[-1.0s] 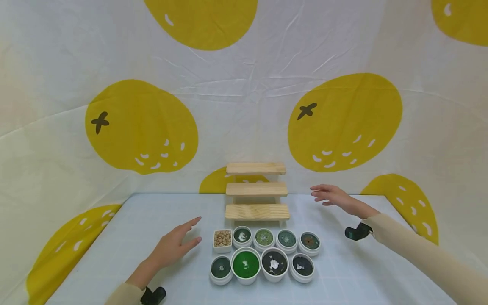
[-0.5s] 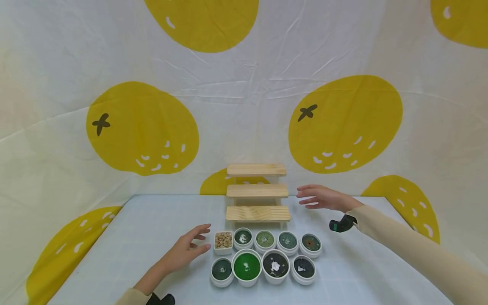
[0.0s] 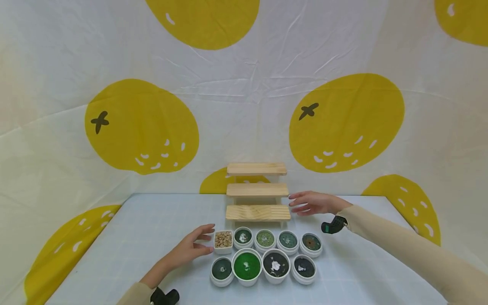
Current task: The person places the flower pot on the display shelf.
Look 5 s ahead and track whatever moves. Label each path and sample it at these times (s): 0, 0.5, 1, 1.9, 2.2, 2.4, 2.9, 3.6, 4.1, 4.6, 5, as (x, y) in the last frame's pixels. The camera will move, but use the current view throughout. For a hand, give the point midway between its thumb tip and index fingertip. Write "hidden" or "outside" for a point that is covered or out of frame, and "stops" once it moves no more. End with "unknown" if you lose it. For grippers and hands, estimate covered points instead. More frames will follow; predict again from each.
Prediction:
square white pot with pebbles: (223, 241) (223, 241) (223, 241) (223, 241) (223, 242) (222, 242) (222, 241) (222, 239) (220, 232) (224, 225) (230, 219)
left hand: (213, 238) (216, 239) (218, 240) (219, 243) (219, 244) (218, 244) (217, 242) (217, 240) (215, 234) (219, 226) (225, 221)
right hand: (291, 202) (285, 208) stops

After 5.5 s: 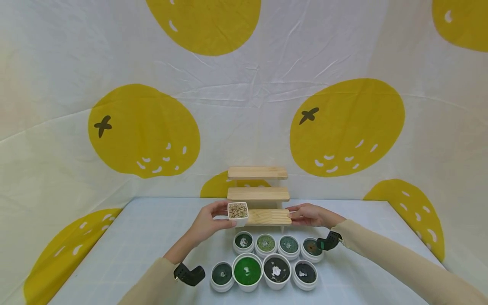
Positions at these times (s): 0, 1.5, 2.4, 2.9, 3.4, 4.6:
square white pot with pebbles: (238, 213) (265, 179) (276, 167) (277, 164) stops
left hand: (233, 214) (260, 179) (272, 166) (274, 164) stops

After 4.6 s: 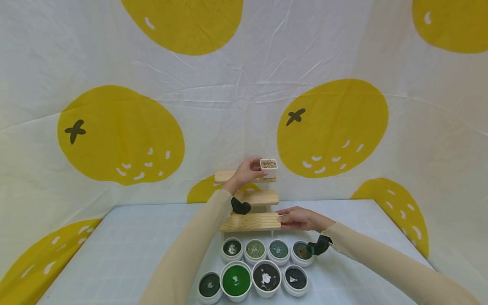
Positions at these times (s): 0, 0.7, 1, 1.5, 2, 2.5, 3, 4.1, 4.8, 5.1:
left hand: (265, 166) (255, 166) (250, 167) (240, 183) (227, 212) (216, 235) (206, 257) (209, 290) stops

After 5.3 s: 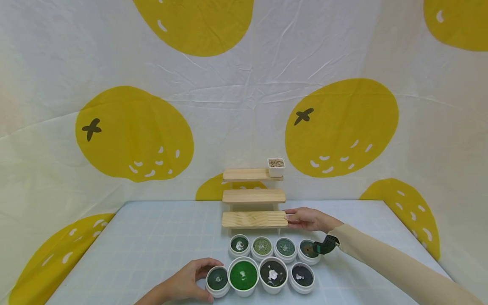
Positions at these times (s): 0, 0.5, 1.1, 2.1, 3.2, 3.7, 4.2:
small round white pot with dark green filling: (217, 280) (215, 280) (208, 266) (217, 249) (235, 229) (244, 215) (247, 198)
left hand: (216, 284) (213, 282) (207, 270) (216, 253) (235, 232) (244, 219) (248, 201)

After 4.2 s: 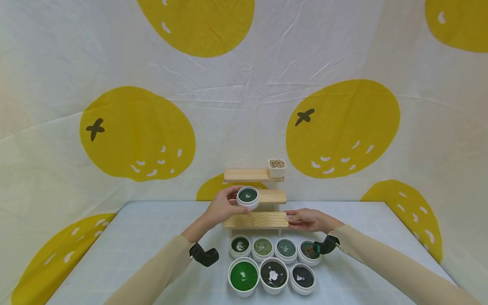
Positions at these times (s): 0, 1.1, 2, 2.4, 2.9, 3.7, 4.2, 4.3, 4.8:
small round white pot with dark green filling: (248, 197) (253, 173) (254, 167) (257, 168) stops
left hand: (248, 201) (252, 175) (256, 170) (259, 171) (260, 170) (255, 168) (246, 173) (245, 175) (246, 194)

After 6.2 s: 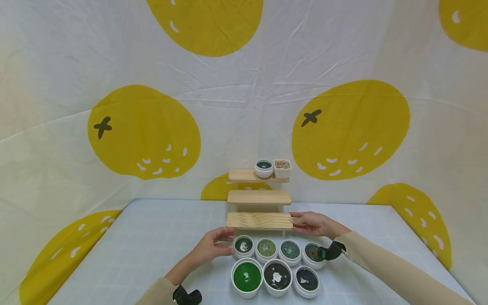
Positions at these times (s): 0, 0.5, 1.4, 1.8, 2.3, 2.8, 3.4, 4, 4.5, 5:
small round pot with white-speckled dark green filling: (243, 247) (243, 247) (243, 247) (243, 247) (239, 248) (235, 250) (234, 250) (230, 241) (227, 228) (231, 209)
left hand: (234, 243) (236, 248) (241, 249) (242, 250) (237, 252) (234, 253) (234, 254) (229, 246) (226, 231) (229, 212)

